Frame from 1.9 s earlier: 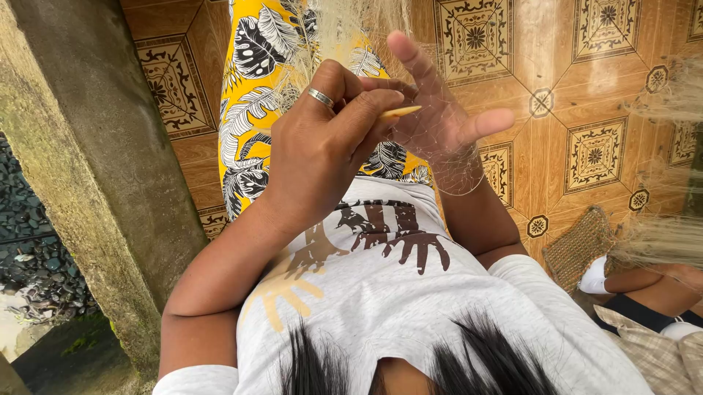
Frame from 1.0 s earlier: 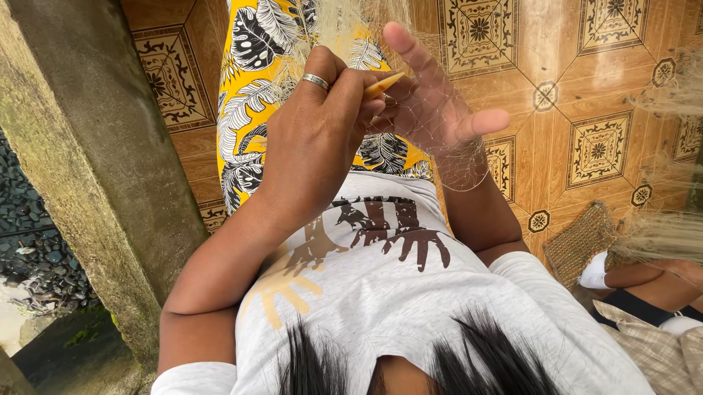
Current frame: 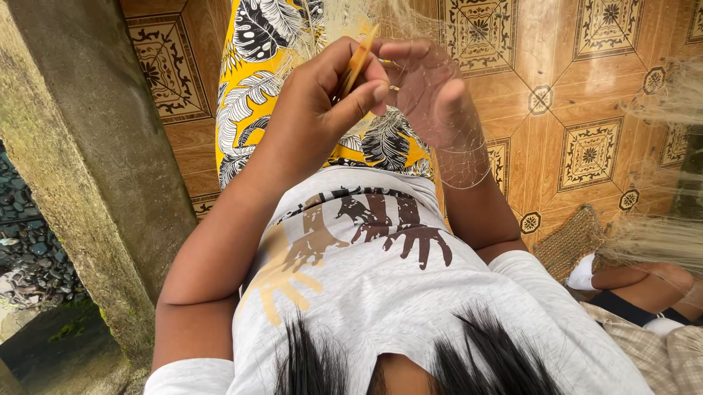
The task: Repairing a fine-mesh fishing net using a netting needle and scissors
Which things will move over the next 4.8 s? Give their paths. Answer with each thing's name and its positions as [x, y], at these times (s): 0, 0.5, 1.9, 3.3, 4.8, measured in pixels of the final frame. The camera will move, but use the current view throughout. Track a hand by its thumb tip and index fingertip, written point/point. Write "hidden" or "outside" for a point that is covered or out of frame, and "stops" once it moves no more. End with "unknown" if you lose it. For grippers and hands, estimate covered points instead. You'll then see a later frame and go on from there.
wooden netting needle: [351, 72] [370, 78] [361, 89] [377, 140] [338, 123]
fine-mesh fishing net: [343, 20] [345, 25] [337, 36] [335, 57] [351, 33]
left hand: [386, 86]/[377, 90] [387, 103]/[378, 100] [406, 113]/[388, 109] [409, 167]/[399, 169] [381, 139]/[374, 133]
right hand: [457, 89]/[388, 54] [413, 91]/[397, 80] [413, 70]/[412, 77] [512, 124]/[414, 21] [441, 99]/[418, 91]

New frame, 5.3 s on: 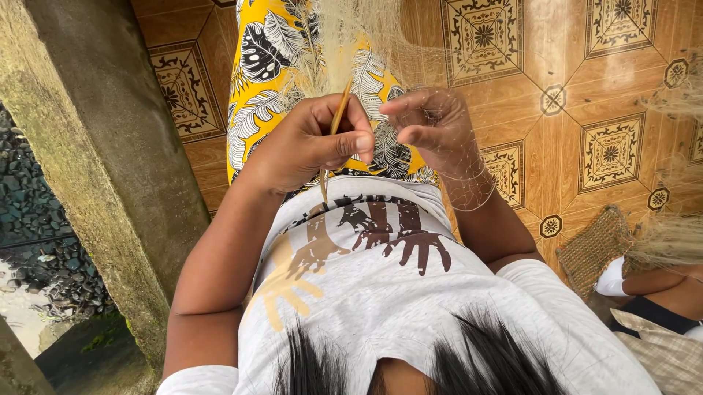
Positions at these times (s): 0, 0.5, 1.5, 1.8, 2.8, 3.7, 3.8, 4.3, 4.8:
wooden netting needle: [333, 129] [338, 131] [354, 118] [339, 124] [342, 126] [293, 129] [292, 128] [290, 148] [290, 108]
left hand: [376, 142]/[369, 139] [379, 149]/[370, 150] [391, 140]/[377, 144] [373, 149]/[360, 152] [389, 149]/[380, 139] [344, 159]/[334, 149] [343, 158]/[333, 147] [347, 176]/[336, 162] [338, 127]/[327, 120]
right hand: [398, 136]/[389, 108] [436, 126]/[400, 80] [407, 127]/[411, 89] [475, 76]/[408, 36] [447, 125]/[433, 90] [412, 107]/[404, 86] [410, 128]/[421, 123] [310, 173]/[296, 172] [364, 162]/[347, 147]

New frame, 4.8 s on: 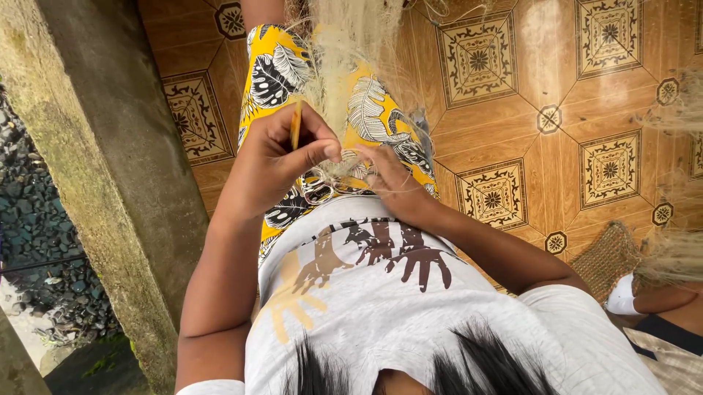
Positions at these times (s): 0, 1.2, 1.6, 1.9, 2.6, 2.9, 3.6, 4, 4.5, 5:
wooden netting needle: [295, 132] [324, 148] [331, 126] [339, 121] [305, 151] [316, 146] [345, 151] [342, 152] [299, 175] [311, 179]
fine-mesh fishing net: [341, 66] [331, 80] [336, 70] [333, 72] [333, 101] [336, 88] [341, 79] [341, 79] [332, 99] [322, 104]
left hand: [339, 148]/[330, 142] [365, 173]/[357, 166] [373, 150]/[361, 140] [376, 135]/[371, 121] [322, 155]/[302, 170] [361, 142]/[365, 137] [391, 136]/[394, 124] [386, 136]/[389, 128] [342, 168]/[343, 166] [350, 174]/[352, 173]
right hand: [365, 181]/[349, 167] [360, 161]/[357, 152] [382, 131]/[385, 131] [391, 118]/[392, 117] [391, 129]/[393, 129] [393, 136]/[396, 139] [398, 138]/[400, 144] [389, 140]/[395, 145] [377, 157]/[355, 150] [362, 167]/[333, 143]

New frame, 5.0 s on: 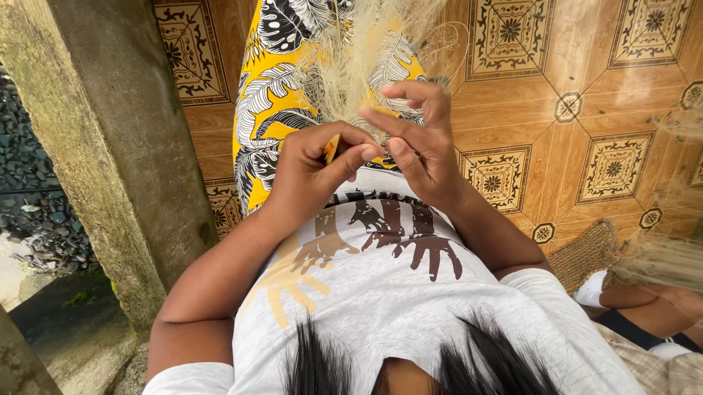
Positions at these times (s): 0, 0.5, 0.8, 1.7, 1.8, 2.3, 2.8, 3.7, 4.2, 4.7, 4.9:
wooden netting needle: [331, 151] [343, 147] [344, 144] [349, 137] [350, 137] [355, 138] [388, 99] [320, 21] [287, 62] [297, 74] [312, 85]
fine-mesh fishing net: [357, 60] [358, 54] [362, 49] [368, 38] [369, 38] [366, 43] [374, 31] [373, 68] [376, 65] [379, 60] [387, 54]
left hand: [377, 151]/[379, 151] [392, 146]/[390, 156] [395, 153]/[388, 158] [387, 154]/[394, 158] [390, 152]/[394, 160] [404, 148]/[405, 155] [428, 93]/[411, 106] [394, 8]/[401, 24] [340, 34]/[343, 47] [333, 39]/[335, 49] [352, 56]/[353, 65]
right hand: [393, 146]/[362, 111] [394, 152]/[374, 134] [398, 153]/[376, 139] [401, 146]/[394, 139] [401, 145]/[395, 138] [409, 133]/[411, 137] [457, 77]/[461, 77] [481, 47]/[486, 43] [471, 52]/[477, 48] [477, 89]/[487, 80] [498, 82]/[510, 72]

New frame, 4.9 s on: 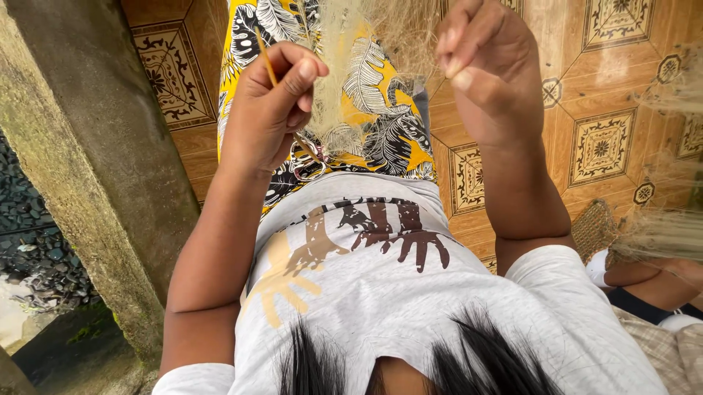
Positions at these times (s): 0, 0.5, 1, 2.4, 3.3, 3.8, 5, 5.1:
wooden netting needle: [280, 97] [269, 98] [275, 106] [336, 130] [347, 137] [330, 123] [337, 115] [326, 104]
fine-mesh fishing net: [346, 60] [342, 50] [346, 31] [343, 39] stops
left hand: [314, 65]/[317, 74] [298, 61]/[301, 69] [292, 68]/[298, 81] [336, 128]/[347, 119] [384, 116]/[391, 99] [357, 111]/[361, 84] [382, 111]/[382, 109] [382, 104]/[376, 105]
right hand: [452, 75]/[462, 65] [431, 95]/[435, 89] [424, 94]/[424, 89] [398, 97]/[402, 96] [402, 117]/[407, 114] [415, 108]/[416, 106] [401, 114]/[402, 96] [395, 111]/[401, 83]

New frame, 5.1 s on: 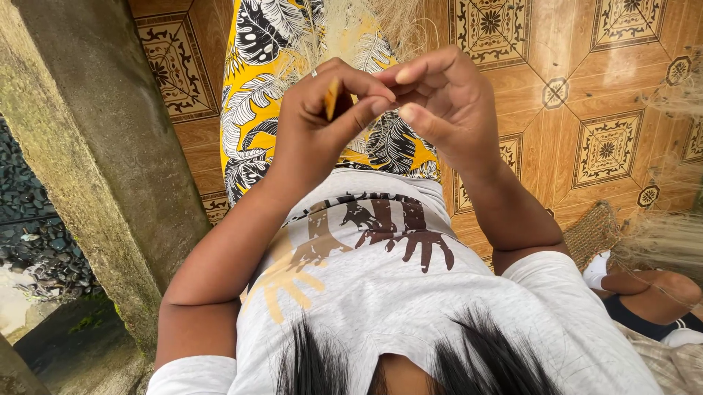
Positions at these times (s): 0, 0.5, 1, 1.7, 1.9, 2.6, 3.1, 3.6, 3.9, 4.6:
wooden netting needle: [331, 101] [334, 97] [354, 103] [367, 134] [375, 141] [354, 100] [347, 90] [346, 89] [345, 92] [374, 110]
fine-mesh fishing net: [351, 33] [351, 33] [337, 26] [342, 33] [346, 36] [351, 26] [351, 25] [354, 25] stops
left hand: [388, 102]/[381, 103] [392, 96]/[389, 99] [395, 106]/[389, 113] [393, 106]/[392, 102] [397, 107]/[393, 102] [390, 102]/[386, 104] [398, 101]/[391, 105] [399, 101]/[394, 102] [401, 98]/[395, 100] [413, 102]/[407, 101]
right hand: [401, 110]/[408, 81] [401, 92]/[403, 85] [400, 109]/[406, 108] [403, 98]/[409, 102] [405, 100]/[411, 103] [401, 97]/[408, 101] [404, 96]/[412, 97] [409, 98]/[412, 100] [413, 98]/[411, 94] [427, 91]/[422, 92]

